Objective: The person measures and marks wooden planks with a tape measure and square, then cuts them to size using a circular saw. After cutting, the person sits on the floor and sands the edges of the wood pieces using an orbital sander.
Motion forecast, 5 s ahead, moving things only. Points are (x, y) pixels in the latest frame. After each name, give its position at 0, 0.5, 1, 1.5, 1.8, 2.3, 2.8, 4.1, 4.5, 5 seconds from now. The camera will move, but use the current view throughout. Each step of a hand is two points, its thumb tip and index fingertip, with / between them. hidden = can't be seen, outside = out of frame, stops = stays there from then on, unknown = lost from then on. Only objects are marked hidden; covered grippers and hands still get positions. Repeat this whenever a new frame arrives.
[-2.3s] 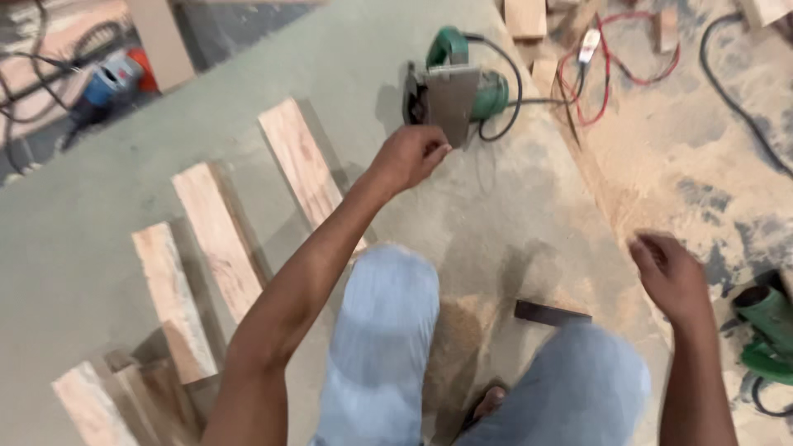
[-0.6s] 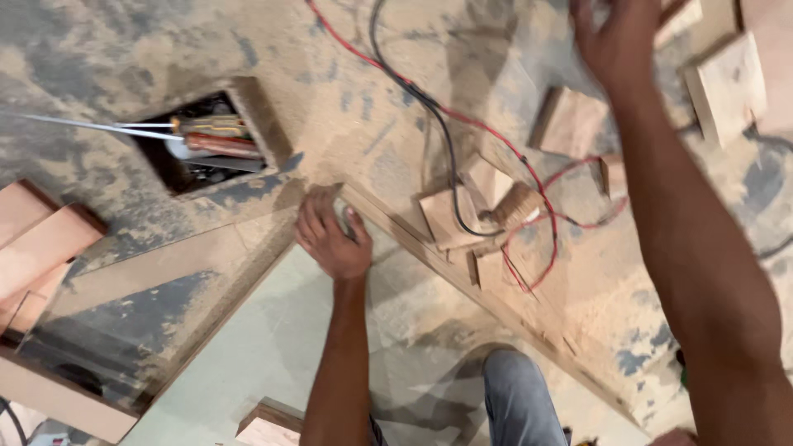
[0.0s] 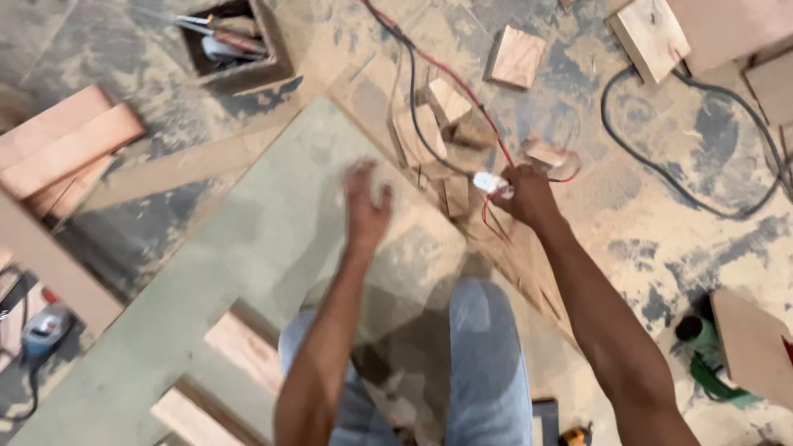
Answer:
white socket with red extension wire: (498, 187) (508, 195) (557, 185) (591, 274) (693, 233) outside outside (128, 364) (107, 373) outside
white plug with black cord: (482, 181) (483, 168) (510, 146) (607, 49) (594, 106) stops
left hand: (385, 188)/(375, 167) (480, 177)/(487, 181) (536, 180)/(527, 186) (628, 89)/(615, 89) (628, 278)/(628, 277) outside outside/(349, 445) unknown
right hand: (495, 203)/(504, 185) (504, 217)/(509, 200) (557, 196)/(554, 201) (589, 275)/(581, 287) (689, 263)/(666, 268) outside outside (126, 367)/(110, 365) (105, 381)/(98, 376) outside

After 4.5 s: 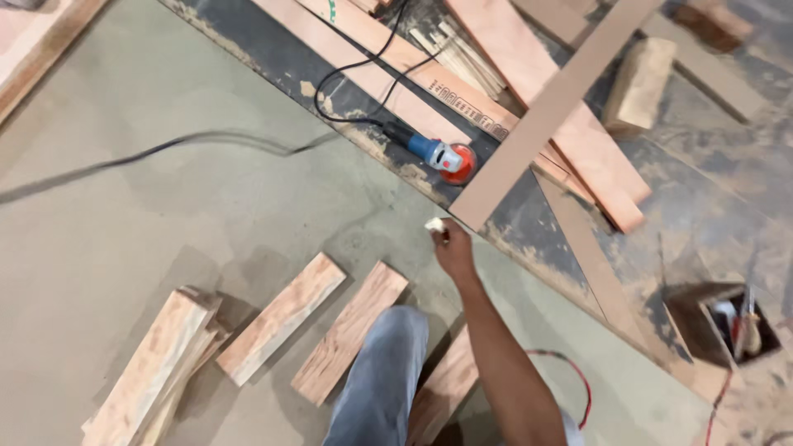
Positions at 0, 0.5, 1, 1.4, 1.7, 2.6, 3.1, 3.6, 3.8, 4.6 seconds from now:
white socket with red extension wire: (435, 227) (475, 341) (477, 371) (471, 381) (463, 376) (461, 397) (654, 373) (564, 396) (542, 402) (542, 402)
black plug with black cord: hidden (418, 317) (428, 369) (430, 377) (424, 376) (430, 397) (623, 342) (566, 380) (552, 390) (552, 390)
left hand: (95, 196)/(92, 191) (391, 343)/(389, 340) (407, 413)/(402, 394) (403, 419)/(403, 400) (396, 417)/(404, 395) (396, 441)/(407, 418) (321, 426)/(312, 402) (249, 424)/(247, 403) (298, 389)/(298, 369) (321, 244)/(308, 235)
right hand: (434, 233)/(436, 224) (462, 375)/(470, 369) (464, 407)/(469, 411) (455, 415)/(457, 418) (449, 408)/(448, 410) (440, 436)/(438, 436) (603, 377)/(606, 371) unknown

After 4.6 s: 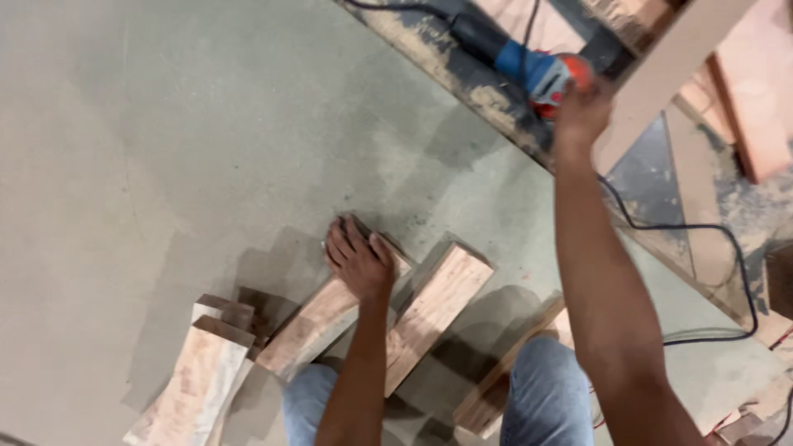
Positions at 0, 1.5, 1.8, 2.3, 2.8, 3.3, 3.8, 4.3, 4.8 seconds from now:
blue sander with orange disc: (530, 69) outside outside outside (506, 424) (497, 426) (502, 419) (495, 418) (493, 418)
short wooden plank with pale grey edge: (325, 312) (326, 323) (308, 425) (362, 384) (384, 279) (377, 304) (354, 261) (351, 249) (348, 257)
left hand: (372, 234)/(348, 218) (380, 311)/(327, 274) outside/(260, 427) outside/(343, 421) (369, 359)/(371, 353) (389, 378)/(351, 362) (340, 320)/(329, 303) (329, 305)/(323, 290) (294, 311)/(322, 295)
right hand: (567, 87)/(573, 86) (757, 369)/outside outside outside/(531, 418) (506, 399)/(489, 379) (495, 402)/(482, 382) (500, 399)/(489, 380) (496, 399)/(486, 377) (494, 397)/(483, 375)

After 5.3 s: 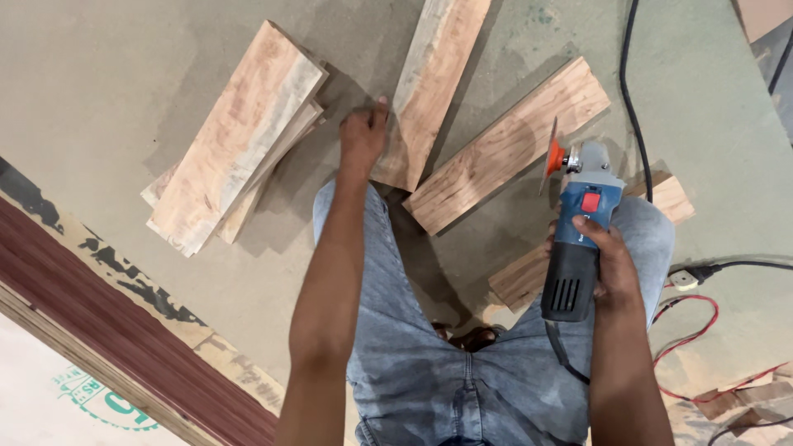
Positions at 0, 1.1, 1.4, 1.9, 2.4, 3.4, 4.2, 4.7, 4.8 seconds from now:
blue sander with orange disc: (582, 223) (676, 232) (778, 309) (644, 257) outside (571, 258) (501, 259) (616, 236) (618, 244)
short wooden plank with pale grey edge: (432, 84) (419, 105) (467, 163) (444, 148) (450, 138) (434, 146) (412, 143) (451, 154) (454, 158)
left hand: (385, 99)/(378, 127) (472, 141)/(395, 79) (461, 178)/(440, 132) (438, 174)/(418, 134) (437, 165)/(416, 124) (435, 171)/(426, 131) (425, 167)/(424, 123) (436, 179)/(423, 138) (437, 180)/(425, 143)
right hand: (580, 221)/(565, 210) (679, 250)/(650, 203) (762, 339)/(764, 247) (703, 273)/(629, 214) outside (530, 294)/(585, 260) (486, 298)/(539, 262) (563, 274)/(625, 246) (563, 281)/(625, 252)

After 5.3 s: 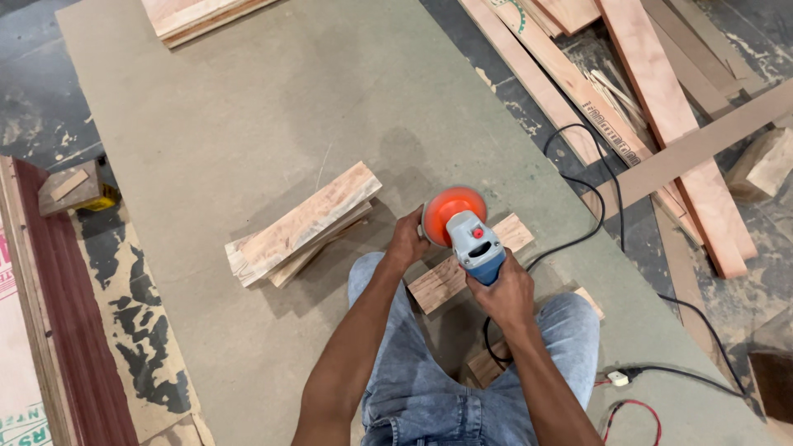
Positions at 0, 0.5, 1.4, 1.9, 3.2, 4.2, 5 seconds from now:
blue sander with orange disc: (473, 248) (519, 237) (531, 231) (526, 232) (514, 233) (502, 238) (516, 234)
short wooden plank with pale grey edge: (424, 230) (444, 216) (449, 215) (447, 216) stops
left hand: (427, 236)/(432, 203) (438, 231)/(433, 207) stops
right hand: (467, 271)/(494, 248) (503, 260)/(531, 246) (512, 256)/(538, 242) (509, 255)/(534, 242) (500, 260)/(527, 242) (494, 265)/(517, 243) (507, 259)/(532, 240)

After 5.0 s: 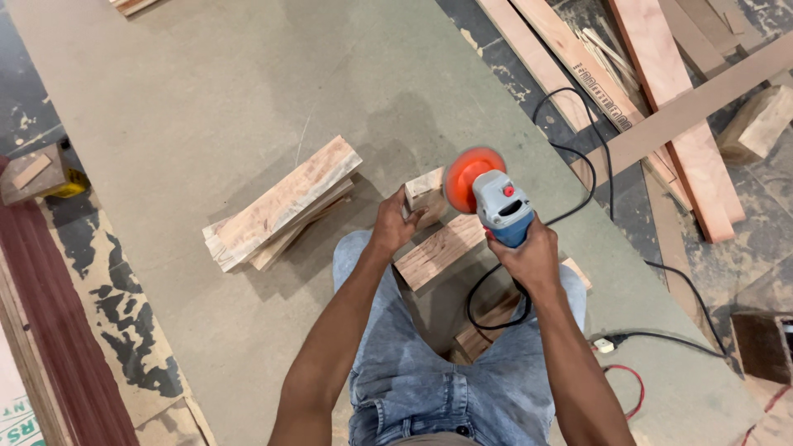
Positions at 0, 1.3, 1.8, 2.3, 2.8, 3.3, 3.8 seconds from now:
blue sander with orange disc: (501, 208) (537, 199) (558, 212) (563, 220) (555, 208) (536, 209) (499, 211)
short wooden plank with pale grey edge: (425, 196) (429, 191) (437, 187) (399, 205) (401, 204) (396, 188) (376, 184)
left hand: (427, 209)/(417, 186) (423, 206)/(412, 185) (437, 178)/(446, 143) (392, 166)/(389, 165) (402, 198)/(376, 162) (397, 204)/(387, 182) (379, 185)/(365, 162)
right hand: (491, 234)/(517, 214) (517, 218)/(544, 207) (534, 221)/(551, 216) (538, 225)/(553, 217) (530, 218)/(543, 210) (508, 223)/(521, 215) (475, 230)/(492, 216)

